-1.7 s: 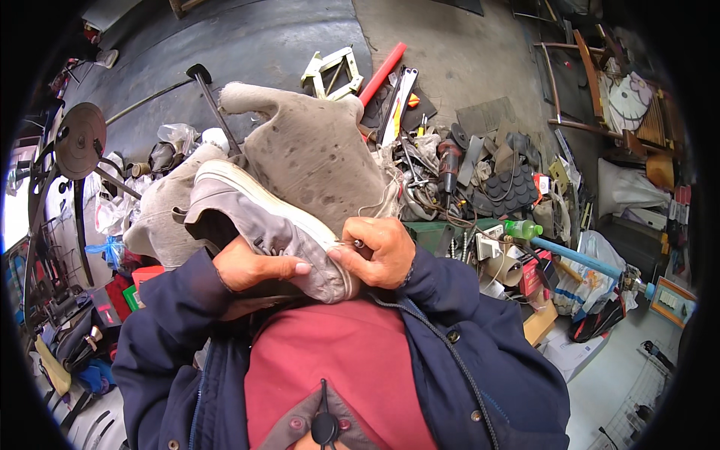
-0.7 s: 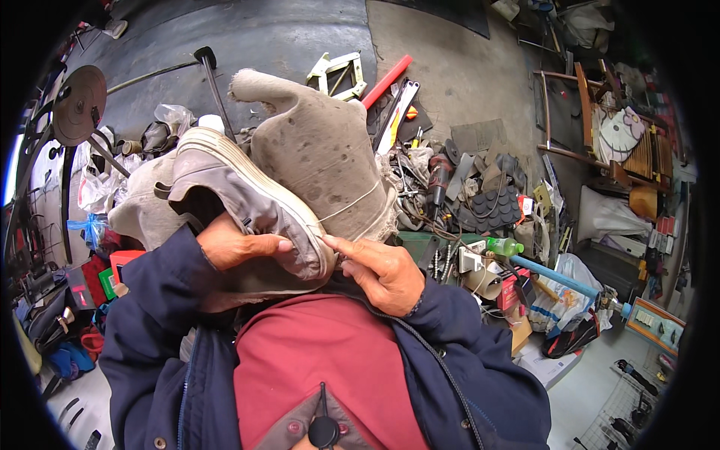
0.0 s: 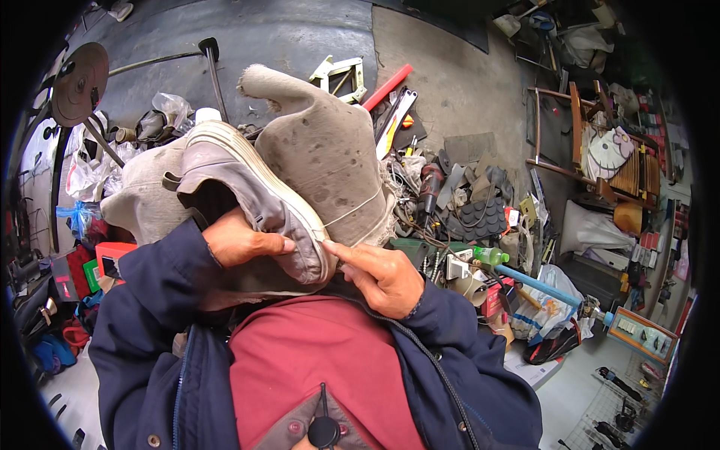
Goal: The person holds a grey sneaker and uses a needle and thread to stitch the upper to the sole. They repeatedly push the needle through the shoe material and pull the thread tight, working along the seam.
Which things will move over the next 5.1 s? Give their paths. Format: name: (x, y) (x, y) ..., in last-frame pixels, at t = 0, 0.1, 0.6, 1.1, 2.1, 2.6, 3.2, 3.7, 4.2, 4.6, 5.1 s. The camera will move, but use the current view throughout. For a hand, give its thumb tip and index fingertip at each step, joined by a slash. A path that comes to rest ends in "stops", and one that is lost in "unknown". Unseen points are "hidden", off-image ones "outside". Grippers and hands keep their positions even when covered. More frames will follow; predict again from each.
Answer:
grey sneaker: (255, 202) (255, 203) (257, 202) (256, 202) (266, 197) (260, 198) (266, 200) (288, 195) (291, 186) (291, 187) (272, 198)
metal stitching awl: (340, 263) (340, 263) (340, 263) (339, 253) (338, 235) hidden hidden hidden hidden hidden hidden
left hand: (291, 245)/(300, 219) (292, 244)/(301, 218) (295, 244)/(299, 213) (290, 244)/(297, 216) (293, 237)/(298, 206) (287, 239)/(298, 220) (285, 240)/(296, 222) (319, 240)/(312, 234) (318, 225)/(314, 211) (321, 227)/(313, 210) (298, 239)/(307, 222)
right hand: (354, 272)/(328, 241) (355, 272)/(329, 241) (358, 270)/(329, 241) (347, 258)/(325, 237) (353, 244)/(333, 233) (347, 251)/(327, 236) (333, 249)/(321, 235) (347, 243)/(339, 235) (347, 238)/(345, 230) (343, 233)/(345, 229) (358, 242)/(344, 235)

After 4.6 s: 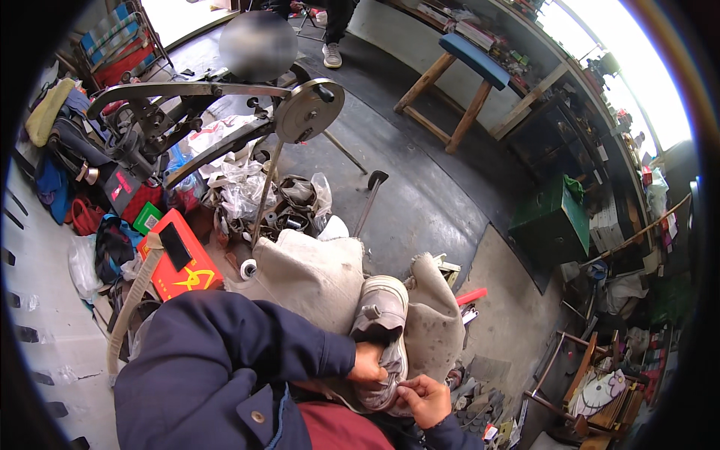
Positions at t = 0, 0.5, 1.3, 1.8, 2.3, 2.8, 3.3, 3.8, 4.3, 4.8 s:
grey sneaker: (381, 339) (380, 343) (387, 351) (386, 350) (390, 351) (380, 351) (381, 352) (381, 350) (384, 355) (385, 356)
metal stitching awl: hidden hidden (415, 393) (414, 394) (413, 394) (413, 396) (414, 397) (416, 396) (438, 406) (461, 413)
white thread: hidden hidden (394, 356) (415, 360) (439, 390) (433, 387) (422, 387) (416, 387) (433, 391) (439, 399)
left hand: (388, 378)/(380, 362) (383, 380)/(385, 370) (360, 336)/(363, 333) (386, 326)/(376, 328) (396, 368)/(389, 367) (396, 381)/(387, 382) (396, 383)/(395, 376) (403, 384)/(402, 382) (394, 372)/(388, 366) (389, 366)/(385, 359)
right hand: (400, 390)/(401, 388) (411, 401)/(406, 392) (416, 397)/(411, 390) (415, 397)/(410, 390) (416, 398)/(411, 391) (412, 399)/(409, 393) (406, 401)/(414, 394) (397, 401)/(424, 396) (441, 417)/(433, 389) (454, 412)/(449, 416)

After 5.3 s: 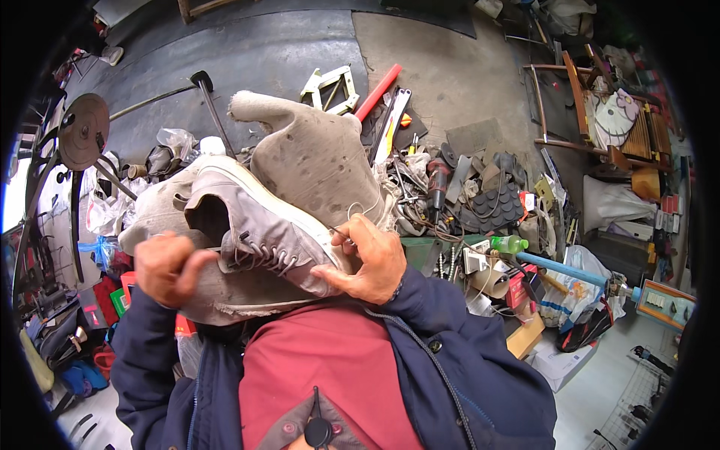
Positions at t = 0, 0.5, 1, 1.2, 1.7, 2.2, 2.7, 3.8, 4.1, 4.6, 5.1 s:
grey sneaker: (268, 228) (268, 230) (270, 222) (273, 219) (272, 219) (269, 229) (266, 225) (266, 227) (263, 226) (261, 226) (248, 210)
metal stitching awl: (344, 238) (363, 235) (353, 252) (343, 245) (357, 221) (373, 234) (347, 226) (344, 253) (344, 255) (350, 254) (333, 235)
white thread: (358, 209) (348, 227) (348, 223) (349, 220) (336, 228) (209, 242) (163, 233) (164, 235) (190, 234) (371, 219) (376, 215)
left hand: (203, 251)/(172, 262) (231, 269)/(235, 258) (298, 255)/(297, 249) (298, 242)/(295, 237) (294, 240)/(291, 238) (136, 205)/(156, 187) (77, 209)/(84, 197) (81, 196)/(91, 202) (139, 243)/(132, 223) (273, 282)/(293, 248) (289, 246)/(299, 228)
right hand: (318, 272)/(339, 241) (344, 254)/(357, 240) (356, 260)/(346, 243) (350, 253)/(346, 242) (356, 227)/(350, 208) (381, 201)/(372, 230) (323, 236)/(339, 229) (320, 279)/(343, 257) (328, 294)/(343, 253) (333, 291)/(344, 254) (316, 272)/(329, 237)

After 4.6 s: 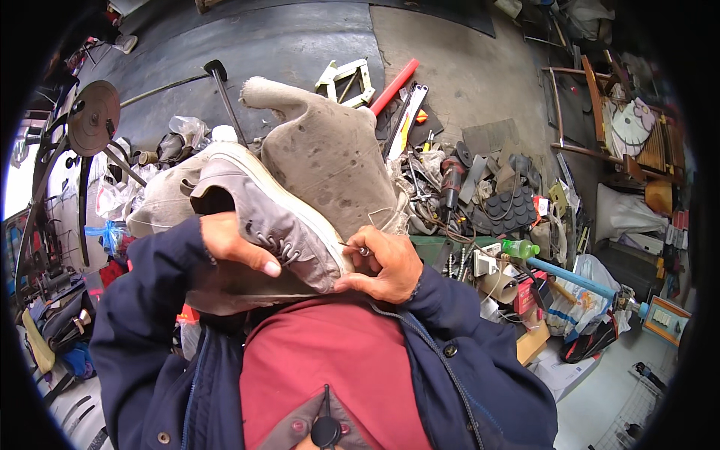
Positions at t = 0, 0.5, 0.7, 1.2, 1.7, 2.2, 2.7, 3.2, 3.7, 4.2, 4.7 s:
grey sneaker: (268, 217) (255, 200) (261, 197) (260, 198) (259, 198) (260, 195) (260, 195) (265, 193) (270, 201) (272, 200) (273, 195)
metal stitching awl: (358, 250) (341, 229) (371, 208) (350, 252) (348, 250) (345, 236) (342, 221) hidden hidden hidden hidden
white thread: (380, 215) (386, 211) (341, 215) (357, 200) (357, 200) (357, 200) (357, 200) hidden hidden hidden hidden
left hand: (277, 274)/(299, 241) (295, 238)/(306, 221) (297, 232)/(306, 215) (299, 233)/(308, 218) (301, 233)/(310, 216) (303, 228)/(313, 209) (302, 226)/(314, 210) (304, 229)/(317, 216) (303, 234)/(315, 214) (304, 233)/(315, 212) (309, 227)/(322, 215)
right hand: (338, 287)/(351, 250) (322, 267)/(337, 231) (365, 221)/(369, 203) (368, 267)/(343, 233) (366, 263)/(339, 233) (367, 252)/(348, 231) (360, 232)/(333, 222) (361, 230)/(340, 227) (352, 239)/(340, 231) (343, 234)/(334, 225) (340, 228)/(344, 217)

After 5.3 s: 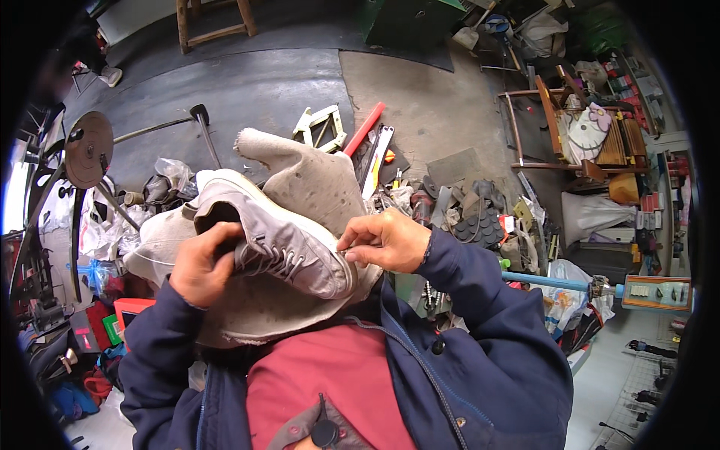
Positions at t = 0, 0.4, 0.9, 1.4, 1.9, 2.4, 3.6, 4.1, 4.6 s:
grey sneaker: (273, 234) (273, 235) (274, 234) (288, 240) (302, 245) (292, 248) (286, 256) (291, 254) (286, 250)
metal stitching awl: (345, 251) (341, 251) (340, 253) (352, 254) (372, 250) (362, 252) (468, 238) (449, 257) (360, 257)
white thread: (155, 261) (233, 245) (238, 253) hidden hidden hidden (394, 258) (386, 270) (361, 233)
left hand: (228, 255)/(243, 241) (220, 252)/(218, 248) (197, 239)/(197, 254) (286, 258)/(286, 256) (337, 266)/(341, 251) (317, 270)/(314, 246) (281, 269)/(301, 245) (276, 250)/(305, 250) (273, 260)/(292, 246)
right hand: (350, 256)/(342, 249) (346, 256)/(340, 245) (346, 258)/(340, 248) (356, 260)/(348, 250) (374, 256)/(369, 247) (363, 264)/(359, 246) (478, 235)/(456, 261) (452, 256)/(442, 286) (331, 285)/(363, 267)

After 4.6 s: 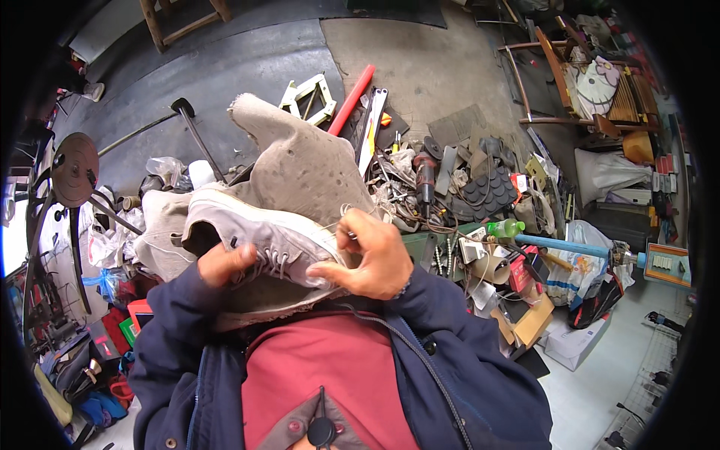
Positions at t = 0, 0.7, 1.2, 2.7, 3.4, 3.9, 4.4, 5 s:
grey sneaker: (268, 236) (259, 239) (255, 224) (255, 227) (260, 232) (262, 238) (258, 236) (256, 234)
metal stitching awl: (350, 235) (350, 223) (345, 239) (334, 236) (371, 221) (343, 219) (328, 247) (333, 248)
white thread: (349, 208) (191, 258) (215, 239) (196, 231) (338, 225) (203, 262) (220, 268) (199, 258)
left hand: (252, 249)/(279, 229) (118, 259)/(131, 272) (313, 257)/(324, 237) (294, 234)/(290, 228) (270, 235)/(276, 232) (185, 263)/(189, 253) (204, 269)/(191, 277) (113, 260)/(131, 269)
right hand: (319, 268)/(354, 246) (318, 258)/(346, 235) (357, 244)/(337, 246) (343, 234)/(341, 230) (355, 232)/(358, 235) (321, 230)/(338, 221) (315, 258)/(339, 249) (316, 259)/(350, 250)

